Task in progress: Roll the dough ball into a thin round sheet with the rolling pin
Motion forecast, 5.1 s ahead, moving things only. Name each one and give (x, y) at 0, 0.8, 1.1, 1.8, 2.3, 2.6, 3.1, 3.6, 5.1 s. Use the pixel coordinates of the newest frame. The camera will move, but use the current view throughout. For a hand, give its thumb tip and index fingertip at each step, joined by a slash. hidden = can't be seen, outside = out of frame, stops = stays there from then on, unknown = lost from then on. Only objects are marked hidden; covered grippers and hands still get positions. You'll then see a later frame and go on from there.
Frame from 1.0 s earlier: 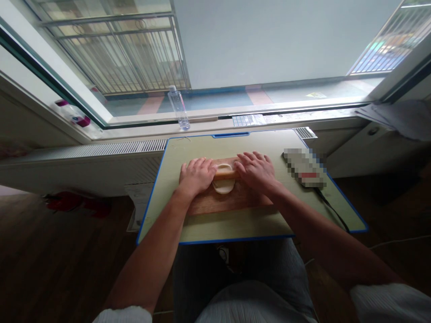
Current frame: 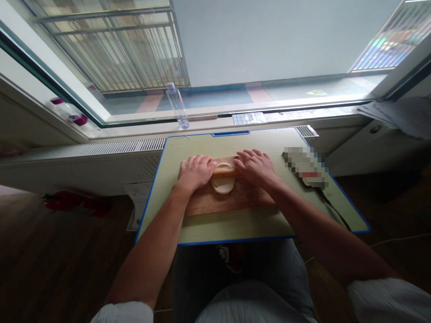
left hand: (214, 162)/(212, 162) (214, 160)/(211, 162) (213, 159)/(211, 162) (211, 157)/(211, 160) (211, 155)/(211, 161) (211, 155)/(210, 161) (211, 154)/(210, 161) (210, 154)/(210, 159) (210, 151)/(210, 154)
right hand: (236, 159)/(236, 155) (235, 158)/(236, 153) (235, 157)/(237, 151) (234, 155)/(235, 150) (234, 154)/(236, 148) (234, 153)/(237, 148) stops

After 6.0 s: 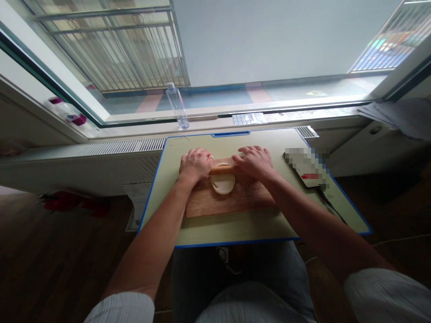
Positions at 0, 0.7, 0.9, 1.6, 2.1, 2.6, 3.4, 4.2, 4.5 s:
right hand: (235, 156)/(238, 152) (237, 157)/(238, 155) (236, 155)/(239, 157) (236, 154)/(240, 154) (238, 150)/(238, 149) (239, 149)/(238, 148) (239, 151)/(238, 151) (239, 156)/(240, 161) (239, 158)/(241, 162)

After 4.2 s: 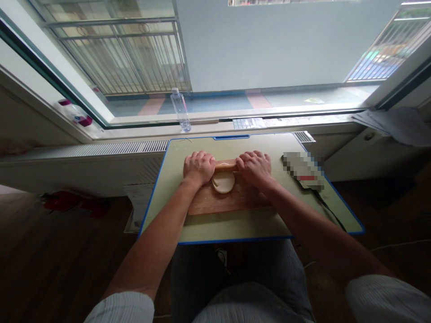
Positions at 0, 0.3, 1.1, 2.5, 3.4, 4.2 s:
right hand: (239, 158)/(240, 163) (239, 160)/(240, 164) (234, 158)/(241, 150) (240, 157)/(240, 155) (241, 161)/(241, 161) (241, 163)/(241, 162)

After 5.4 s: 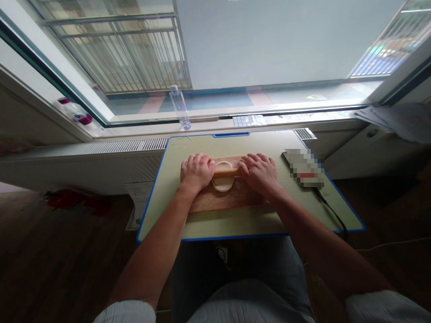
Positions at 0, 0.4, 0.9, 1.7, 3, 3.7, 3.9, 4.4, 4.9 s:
left hand: (212, 162)/(211, 163) (211, 163)/(211, 164) (212, 164)/(211, 161) (211, 165)/(211, 165) (212, 169)/(211, 169) (213, 171)/(212, 171) (212, 172)/(212, 169) (213, 173)/(213, 169) (213, 175)/(213, 170)
right hand: (241, 163)/(241, 161) (241, 163)/(241, 163) (240, 164)/(240, 165) (241, 166)/(241, 165) (242, 171)/(243, 165) (242, 174)/(245, 165) (243, 175)/(244, 165) (243, 177)/(245, 166) (244, 179)/(245, 169)

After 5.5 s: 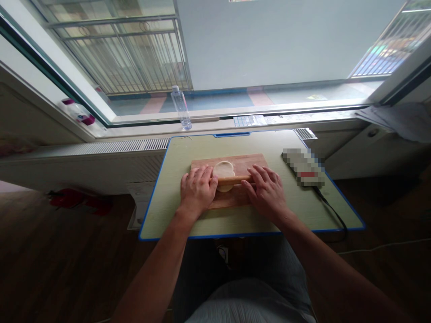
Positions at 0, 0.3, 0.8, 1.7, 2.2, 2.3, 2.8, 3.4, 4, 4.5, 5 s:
wooden rolling pin: (230, 180) (230, 180) (231, 182) (231, 186) (232, 187) (232, 187) (232, 190) (233, 190) (231, 185) (229, 180) (227, 177)
left hand: (214, 176)/(214, 169) (215, 177)/(214, 169) (215, 180)/(214, 170) (216, 187)/(213, 173) (217, 192)/(213, 177) (217, 193)/(213, 177) (217, 197)/(213, 181) (218, 199)/(214, 181) (217, 184)/(213, 172) (216, 175)/(214, 167) (214, 169)/(213, 162)
right hand: (244, 181)/(247, 169) (244, 183)/(247, 169) (245, 186)/(247, 171) (247, 193)/(249, 174) (248, 198)/(251, 176) (248, 199)/(251, 177) (249, 203)/(254, 178) (249, 203)/(253, 180) (245, 191)/(249, 172) (242, 180)/(247, 165) (239, 171)/(244, 161)

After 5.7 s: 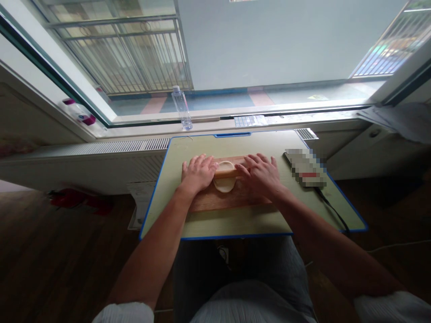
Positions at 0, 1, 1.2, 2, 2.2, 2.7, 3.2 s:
wooden rolling pin: (226, 174) (225, 168) stops
left hand: (215, 163)/(212, 157) (215, 156)/(213, 152) (213, 154)/(213, 151) (211, 146)/(210, 147) (210, 144)/(210, 146) (211, 147)/(210, 147) (212, 151)/(211, 151)
right hand: (237, 164)/(242, 160) (235, 155)/(239, 151) (235, 154)/(238, 149) (234, 150)/(239, 144) (234, 148)/(239, 144) (234, 150)/(239, 145) (235, 154)/(238, 148)

